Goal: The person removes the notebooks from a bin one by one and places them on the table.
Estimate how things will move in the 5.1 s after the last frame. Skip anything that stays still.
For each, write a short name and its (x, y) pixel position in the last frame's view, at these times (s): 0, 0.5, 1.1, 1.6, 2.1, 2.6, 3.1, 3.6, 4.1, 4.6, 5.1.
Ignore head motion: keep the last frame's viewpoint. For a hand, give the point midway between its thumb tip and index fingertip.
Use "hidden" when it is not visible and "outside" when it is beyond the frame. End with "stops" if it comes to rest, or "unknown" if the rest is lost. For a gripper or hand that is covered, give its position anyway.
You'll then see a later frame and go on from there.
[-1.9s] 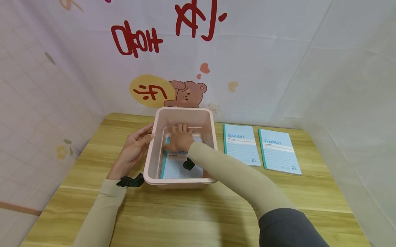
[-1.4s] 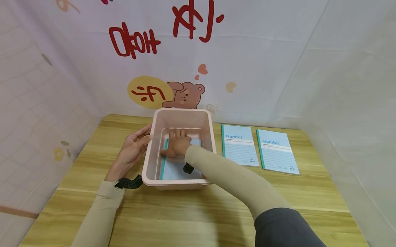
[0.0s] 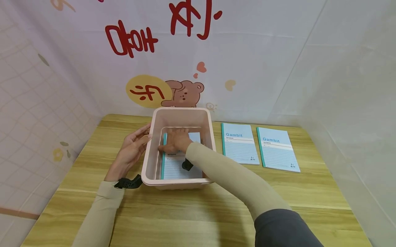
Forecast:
light blue Gambit notebook: (182, 158) (183, 152) (182, 147) (181, 139) (182, 134) (186, 125) (196, 114) (216, 112) (236, 119) (247, 134) (249, 152)
right hand: (163, 138) (163, 134) (161, 126) (160, 114) (162, 105) (164, 94) (178, 85) (199, 80) (223, 91) (234, 106) (234, 127)

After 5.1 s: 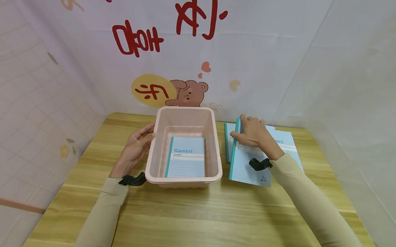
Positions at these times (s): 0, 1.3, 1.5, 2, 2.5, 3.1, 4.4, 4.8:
light blue Gambit notebook: (252, 152) (249, 194) (250, 195) stops
right hand: (238, 127) (228, 171) (227, 173) (229, 169) (234, 152) (231, 130) (194, 109) (181, 111)

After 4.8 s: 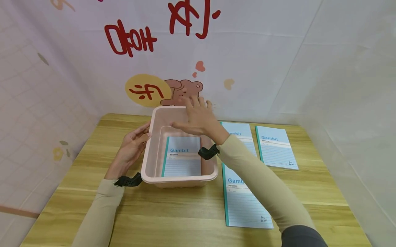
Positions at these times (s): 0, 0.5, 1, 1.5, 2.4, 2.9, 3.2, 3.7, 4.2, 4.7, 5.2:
light blue Gambit notebook: (183, 158) (183, 158) (183, 158) (183, 158) (183, 158) (182, 156) (182, 154) (181, 149) (180, 143) (183, 133) (190, 120)
right hand: (176, 110) (164, 118) (162, 132) (164, 137) (165, 142) (162, 139) (160, 138) (159, 129) (158, 121) (161, 107) (168, 92)

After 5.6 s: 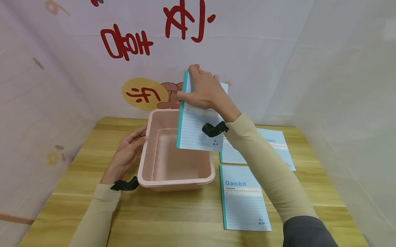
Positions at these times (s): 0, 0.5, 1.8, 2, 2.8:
light blue Gambit notebook: (202, 113) (237, 114) (285, 164) (290, 174) (289, 199)
right hand: (184, 83) (222, 85) (264, 140) (266, 148) (262, 175)

